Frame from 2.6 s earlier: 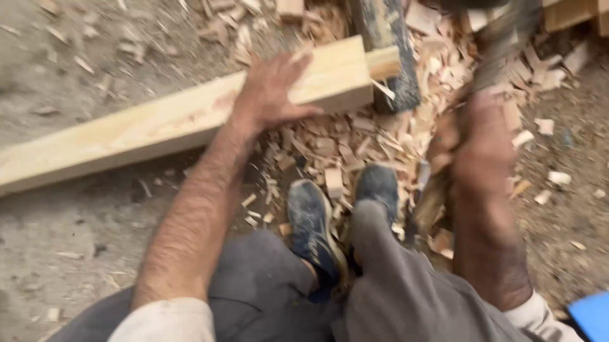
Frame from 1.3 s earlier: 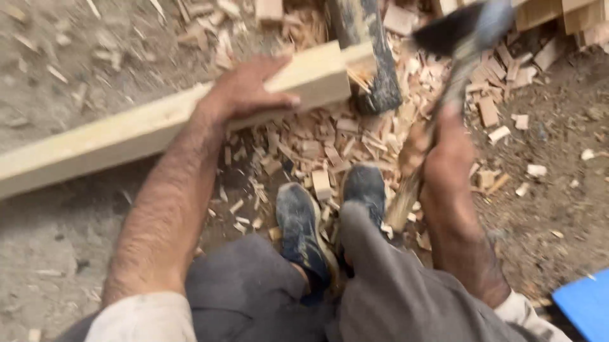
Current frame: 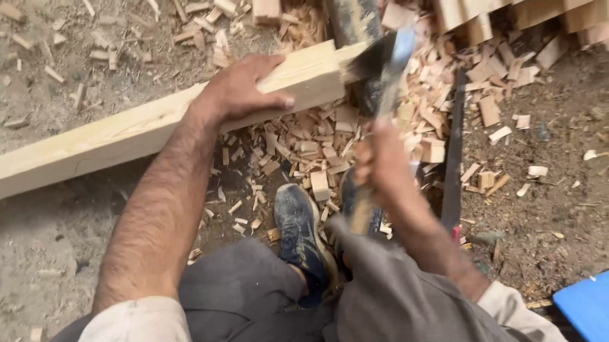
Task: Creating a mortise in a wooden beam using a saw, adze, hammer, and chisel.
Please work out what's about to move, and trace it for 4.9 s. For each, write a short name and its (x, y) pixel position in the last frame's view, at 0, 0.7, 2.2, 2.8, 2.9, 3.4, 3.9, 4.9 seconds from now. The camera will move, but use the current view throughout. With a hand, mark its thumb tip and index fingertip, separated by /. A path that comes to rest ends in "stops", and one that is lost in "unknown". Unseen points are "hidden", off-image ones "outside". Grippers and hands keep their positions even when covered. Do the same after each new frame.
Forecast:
long pale wooden beam: (167, 123) (160, 124) (142, 119) (140, 97) (139, 91) (132, 116) (145, 139) (154, 126)
wooden-handled adze: (385, 109) (390, 99) (458, 74) (466, 89) (469, 86) (441, 104) (434, 98) (482, 68)
left hand: (294, 105)/(279, 58) (289, 105)/(275, 55) (288, 101)/(268, 44) (279, 43)/(260, 56) (289, 47)/(258, 40) (314, 82)/(290, 14) (314, 117)/(294, 36) (295, 108)/(287, 30)
right hand: (396, 118)/(376, 133) (398, 113)/(375, 130) (443, 98)/(417, 112) (467, 96)/(438, 107) (469, 95)/(439, 106) (442, 111)/(418, 119) (434, 109)/(410, 122) (487, 86)/(449, 96)

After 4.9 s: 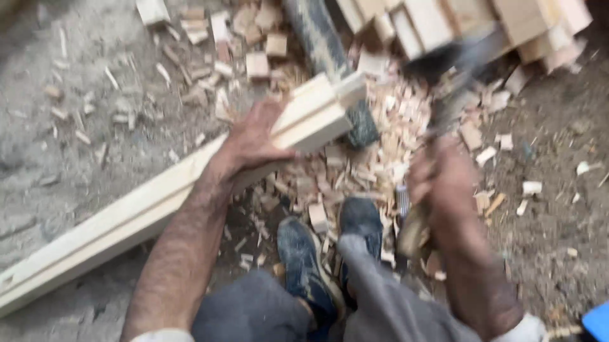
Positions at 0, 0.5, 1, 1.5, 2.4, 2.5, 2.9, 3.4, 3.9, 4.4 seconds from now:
long pale wooden beam: (181, 190) (176, 195) (176, 196) (174, 189) (179, 197) (178, 203) (179, 201) (180, 200) (182, 195) (186, 200)
wooden-handled adze: (442, 123) (478, 127) (490, 129) (433, 124) (381, 132) (368, 146) (371, 150) (389, 131) (428, 107) (438, 105)
left hand: (296, 164)/(286, 102) (297, 170)/(285, 104) (291, 169)/(285, 106) (290, 168)/(282, 104) (284, 171)/(283, 117) (288, 171)/(283, 118) (289, 172)/(284, 118) (291, 173)/(285, 117) (287, 172)/(286, 117) (291, 175)/(287, 121)
right hand: (448, 138)/(421, 147) (487, 129)/(448, 141) (453, 121)/(420, 130) (421, 141)/(409, 141) (394, 140)/(384, 150) (382, 148)/(371, 162) (384, 146)/(377, 166) (391, 144)/(384, 160) (420, 125)/(410, 140) (404, 128)/(395, 143)

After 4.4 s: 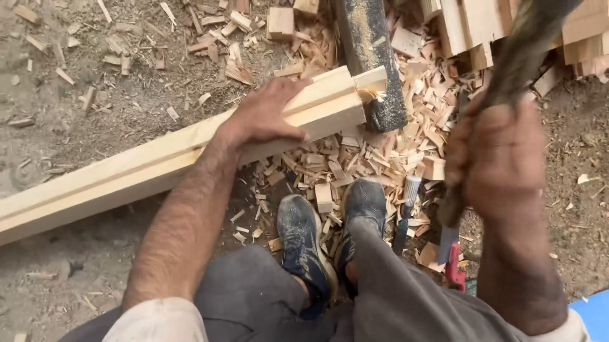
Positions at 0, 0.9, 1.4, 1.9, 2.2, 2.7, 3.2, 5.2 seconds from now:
long pale wooden beam: (183, 157) (174, 160) (197, 157) (246, 147) (251, 143) (241, 138) (235, 146) (169, 172)
wooden-handled adze: (504, 85) (508, 96) (436, 155) (455, 137) (414, 145) (441, 132) (446, 131) hidden
left hand: (304, 143)/(304, 79) (298, 143)/(299, 79) (319, 165)/(318, 86) (327, 143)/(331, 68) (325, 142)/(331, 67) (319, 141)/(331, 64) (318, 143)/(325, 67) (310, 165)/(309, 99)
right hand: (455, 108)/(437, 124) (495, 106)/(480, 121) (469, 156)/(442, 164) (496, 153)/(455, 161) (468, 150)/(436, 160) (488, 143)/(452, 152) (486, 139)/(452, 147) unknown

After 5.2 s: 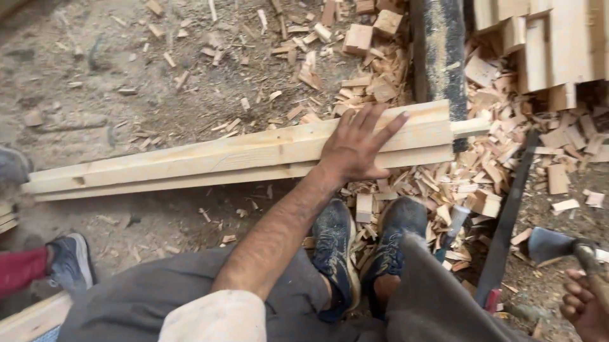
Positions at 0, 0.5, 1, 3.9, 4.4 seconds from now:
long pale wooden beam: (262, 157) (271, 157) (275, 149) outside (449, 83)
left hand: (389, 179)/(409, 114) (394, 172)/(393, 115) (271, 194)/(265, 179) outside (257, 116)/(241, 71)

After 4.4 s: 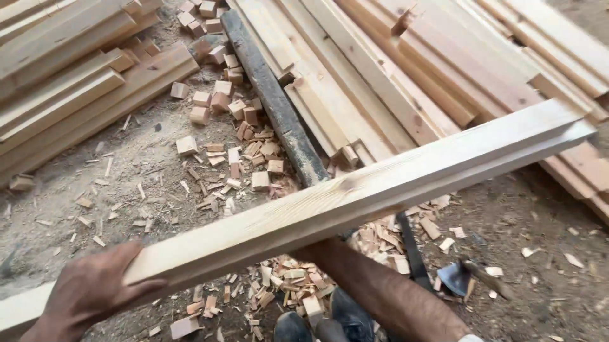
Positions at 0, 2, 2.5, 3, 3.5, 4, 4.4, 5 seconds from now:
long pale wooden beam: (295, 217) (223, 244) (238, 239) (258, 226) (278, 216) (257, 227) stops
hand saw with red handle: (414, 256) (414, 256) (412, 232) (411, 216) (359, 201) (320, 187) (299, 174) (296, 171)
left hand: (163, 283)/(145, 255) outside (238, 275)/(224, 245) (281, 248)/(256, 201) (301, 236)/(276, 188) (298, 182)/(279, 176) stops

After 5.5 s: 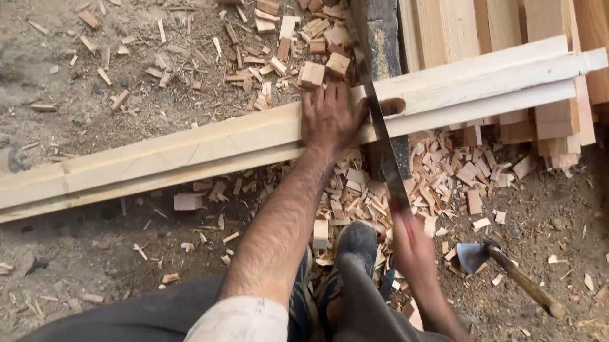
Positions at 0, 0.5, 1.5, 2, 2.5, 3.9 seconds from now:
long pale wooden beam: (295, 133) (297, 139) (297, 133) (287, 136) (282, 141) (283, 143)
hand saw with red handle: (383, 138) (392, 193) (397, 210) (384, 175) (437, 202) (382, 152)
left hand: (368, 101)/(344, 91) (366, 102)/(344, 90) (360, 96)/(347, 86) (361, 96)/(346, 88) (349, 106)/(333, 101) (362, 110)/(339, 93)
right hand: (400, 221)/(391, 231) (404, 262)/(400, 267) (411, 298)/(408, 278) (410, 276)/(411, 270) (454, 327)/(445, 334) (401, 251)/(395, 264)

